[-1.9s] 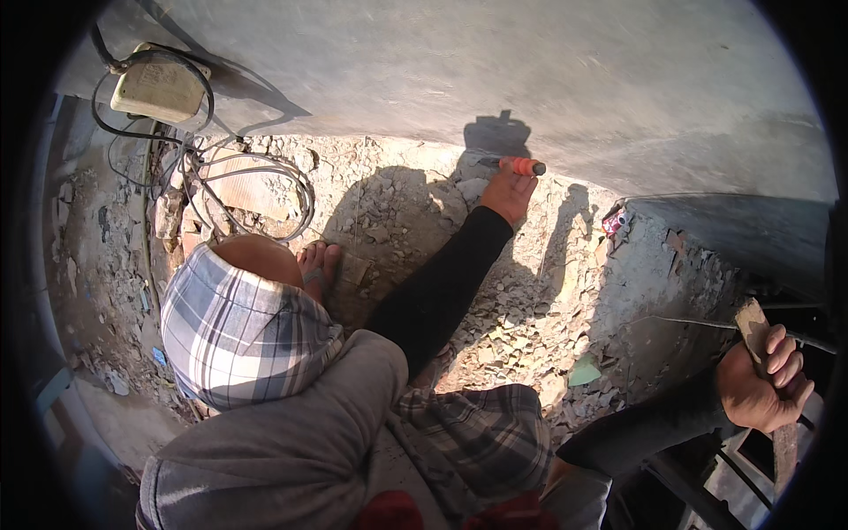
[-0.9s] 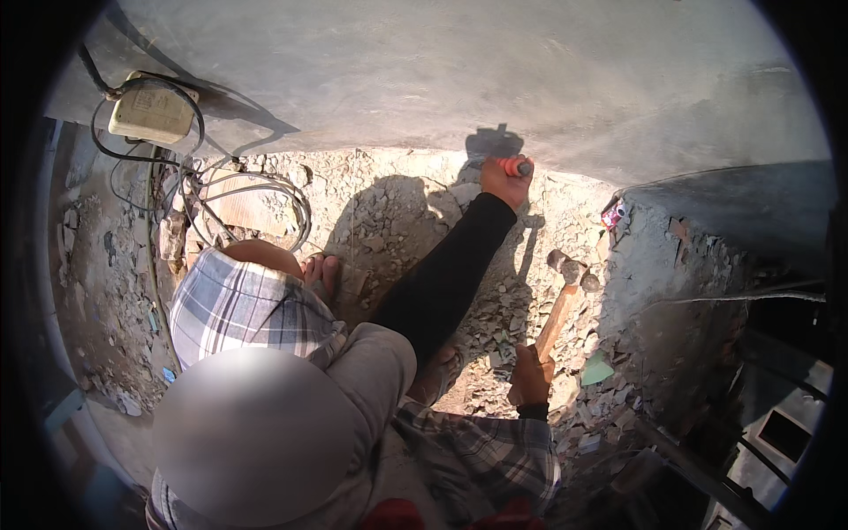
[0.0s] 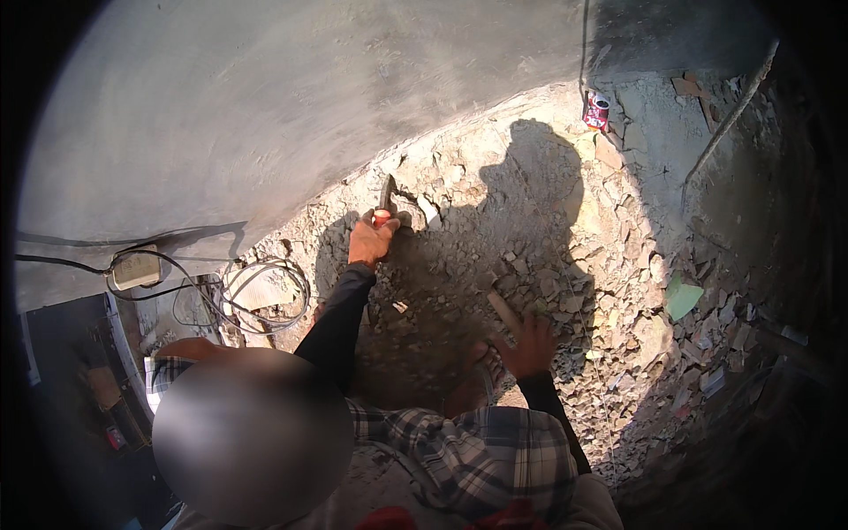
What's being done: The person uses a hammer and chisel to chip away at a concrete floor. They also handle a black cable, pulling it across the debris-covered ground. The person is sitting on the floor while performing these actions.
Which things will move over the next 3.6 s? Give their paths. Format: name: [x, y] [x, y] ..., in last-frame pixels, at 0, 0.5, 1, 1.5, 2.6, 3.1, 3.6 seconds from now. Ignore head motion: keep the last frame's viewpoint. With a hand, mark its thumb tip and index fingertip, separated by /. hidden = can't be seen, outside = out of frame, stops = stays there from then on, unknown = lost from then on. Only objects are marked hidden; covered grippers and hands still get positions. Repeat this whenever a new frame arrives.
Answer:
chisel with orange grip: [384, 208] [319, 245] [310, 242] [318, 209] hidden [321, 244] [324, 303]
wooden-handled ball-peen hammer: [506, 314] [519, 326] [531, 338] stops
left hand: [396, 221]/[384, 221] [321, 265]/[312, 255] [306, 258]/[302, 255] [310, 222]/[309, 220] [340, 216]/[335, 214] [320, 255]/[314, 253] [321, 319]/[319, 305]
right hand: [498, 332]/[526, 313] [395, 213]/[421, 191] [383, 244]/[391, 214] [466, 319]/[478, 309] [493, 336]/[510, 332] [527, 363]/[539, 353] [410, 277]/[418, 243]

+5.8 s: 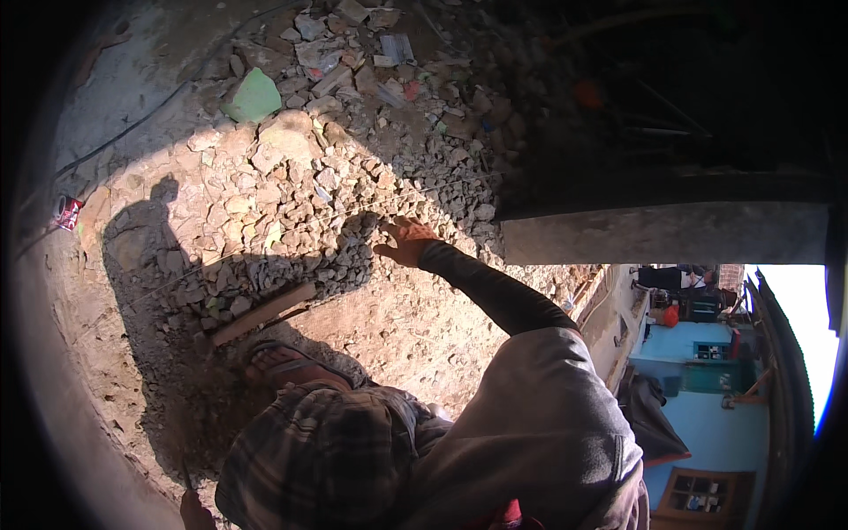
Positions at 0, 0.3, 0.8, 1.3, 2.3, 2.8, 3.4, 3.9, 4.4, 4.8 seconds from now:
chisel with orange grip: [188, 488] [173, 507] [161, 435] [101, 394] [94, 395] [86, 393] [92, 408] [88, 397] [79, 382] [88, 394]
wooden-handled ball-peen hammer: [258, 317] [258, 317] [267, 293] [217, 252] [99, 325] [97, 318] [78, 330] [98, 322] [87, 360] hidden
left hand: [191, 497]/[197, 498] [175, 511]/[184, 511] [149, 428]/[159, 430] [93, 396]/[93, 385] [91, 409]/[86, 392] [90, 409]/[83, 391] [91, 416]/[85, 401] [88, 404]/[83, 390] stops
right hand: [377, 247]/[386, 222] [278, 338]/[271, 320] [276, 318]/[265, 299] [217, 349]/[224, 346] [98, 407]/[132, 402] [99, 401]/[132, 395] [78, 412]/[114, 407] [99, 393]/[132, 393] [71, 431]/[101, 422] unknown

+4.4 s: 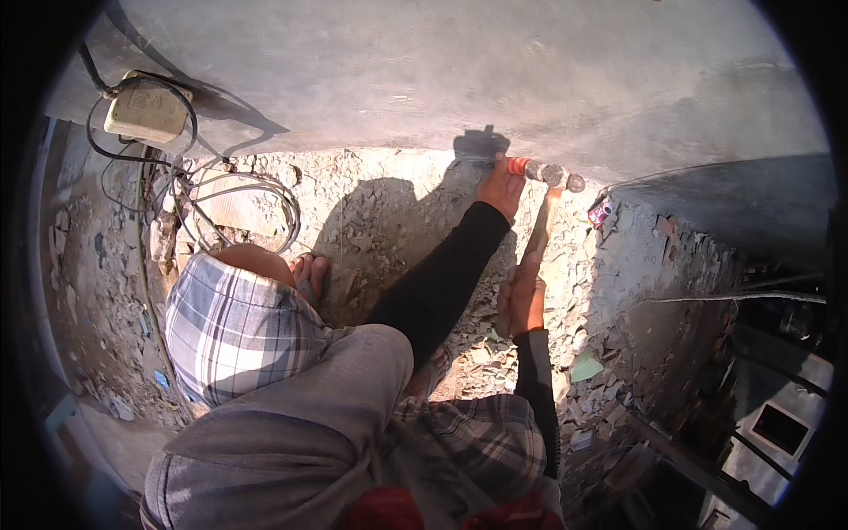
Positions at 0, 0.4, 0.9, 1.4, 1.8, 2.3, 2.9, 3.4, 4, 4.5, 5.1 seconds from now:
chisel with orange grip: [509, 164] [492, 161] [495, 161] [492, 160] [489, 158] [489, 160] [488, 161] [484, 159] [487, 162] [469, 294] [467, 192]
wooden-handled ball-peen hammer: [541, 231] [763, 383] [782, 374] [765, 312] [592, 226] [562, 237] [640, 235] [583, 222] [543, 308] [463, 370] [457, 357]
left hand: [489, 148]/[503, 154] [487, 151]/[500, 156] [482, 151]/[497, 154] [480, 151]/[493, 155] [480, 153]/[494, 156] [478, 156]/[495, 160] [474, 152]/[490, 154] [473, 156]/[489, 158] [476, 154]/[488, 152] [471, 274]/[474, 284] [464, 180]/[472, 190]
right hand: [590, 271]/[550, 279] [744, 403]/[729, 323] [779, 404]/[756, 337] [755, 335]/[706, 289] [607, 268]/[567, 285] [575, 267]/[547, 283] [637, 278]/[596, 284] [595, 262]/[560, 285] [537, 333]/[516, 350] [454, 383]/[448, 393] [443, 377]/[440, 381]

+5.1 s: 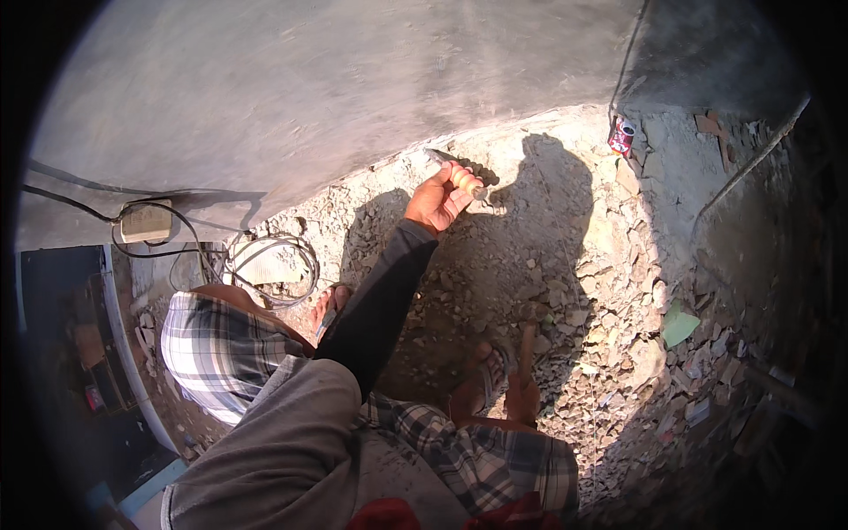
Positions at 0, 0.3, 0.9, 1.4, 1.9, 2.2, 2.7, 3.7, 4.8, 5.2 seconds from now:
chisel with orange grip: [457, 174] [458, 165] [458, 153] [451, 149] [441, 141] [459, 142] [458, 137] [451, 158] [439, 164] [439, 152]
wooden-handled ball-peen hammer: [526, 352] [532, 322] [544, 211] [526, 203] [510, 205] [767, 279] hidden [544, 261] [647, 337] [662, 266]
left hand: [448, 163]/[462, 169] [438, 154]/[455, 156] [437, 149]/[453, 147] [434, 145]/[450, 143] [434, 138]/[453, 131] [447, 141]/[462, 135] [442, 140]/[458, 133] [441, 155]/[456, 156] [433, 151]/[450, 158] [422, 148]/[440, 150]
right hand: [512, 377]/[513, 382] [516, 350]/[523, 349] [511, 256]/[518, 274] [507, 247]/[513, 259] [511, 253]/[518, 261] [692, 180]/[663, 220] [743, 158]/[706, 216] [521, 307]/[527, 319] [573, 269]/[566, 281] [560, 249]/[561, 271]

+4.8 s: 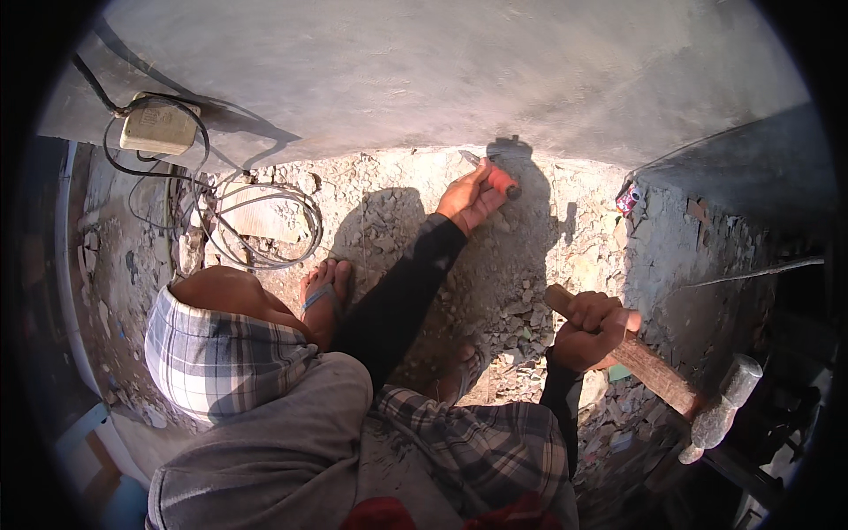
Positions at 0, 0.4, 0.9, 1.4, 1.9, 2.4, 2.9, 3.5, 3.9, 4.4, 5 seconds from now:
chisel with orange grip: [492, 174] [494, 162] [491, 160] [485, 222] [535, 226] [541, 178] [540, 178] [524, 258] [526, 174] [516, 168] [475, 236]
wooden-handled ball-peen hammer: [655, 374] [681, 332] [677, 269] [552, 288] [564, 340] [666, 384] [695, 360] [744, 390] [731, 403] [648, 266] [510, 346]
left hand: [491, 159]/[503, 172] [481, 152]/[494, 160] [476, 150]/[492, 154] [482, 212]/[487, 217] [536, 211]/[541, 222] [538, 163]/[545, 175] [533, 165]/[540, 173] [526, 238]/[531, 242] [519, 164]/[526, 168] [511, 160]/[518, 163] [478, 221]/[479, 230]
right hand: [615, 315]/[601, 320] [618, 300]/[607, 314] [607, 275]/[604, 289] [527, 316]/[529, 330] [530, 354]/[524, 367] [631, 324]/[617, 334] [656, 314]/[639, 326] [733, 349]/[713, 359] [727, 350]/[702, 362] [592, 269]/[587, 284] [495, 364]/[511, 363]

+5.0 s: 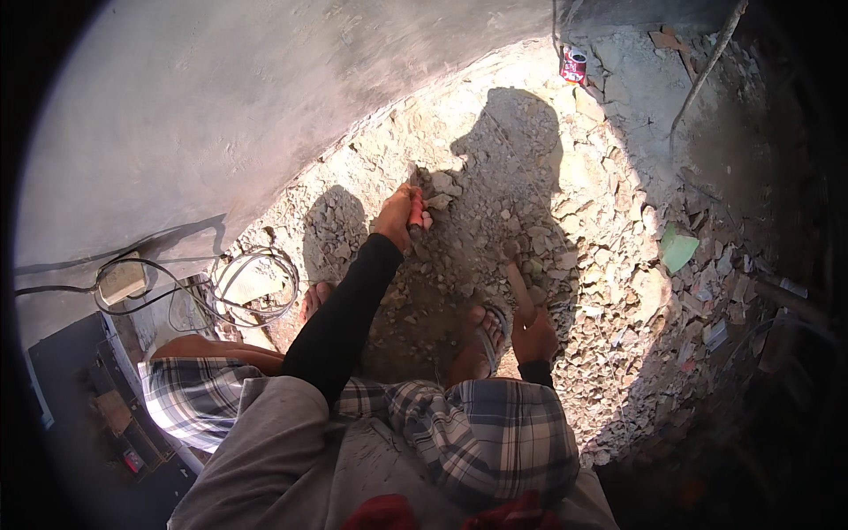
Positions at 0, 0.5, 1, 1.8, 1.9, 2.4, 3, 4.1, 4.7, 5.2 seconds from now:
chisel with orange grip: [416, 201] [289, 210] [244, 310] [284, 243] [285, 246] [283, 285] [293, 279] [339, 308] [337, 284] [311, 254]
wooden-handled ball-peen hammer: [519, 289] [519, 297] [519, 304] [519, 304] [519, 304] [512, 293] [520, 257] [502, 257] [478, 283] [508, 356]
left hand: [408, 186]/[417, 193] [297, 212]/[295, 220] [239, 322]/[244, 329] [294, 245]/[285, 255] [295, 245]/[286, 258] [289, 287]/[300, 279] [293, 271]/[307, 268] [349, 302]/[359, 306] [337, 291]/[355, 278] [313, 257]/[326, 244]
right hand: [516, 313]/[534, 304] [407, 206]/[420, 169] [414, 308]/[411, 282] [661, 336]/[663, 333] [687, 351]/[709, 355] [519, 337]/[538, 319] [553, 288]/[570, 273] [499, 274]/[509, 284] [479, 313]/[497, 296] [518, 406]/[545, 402]

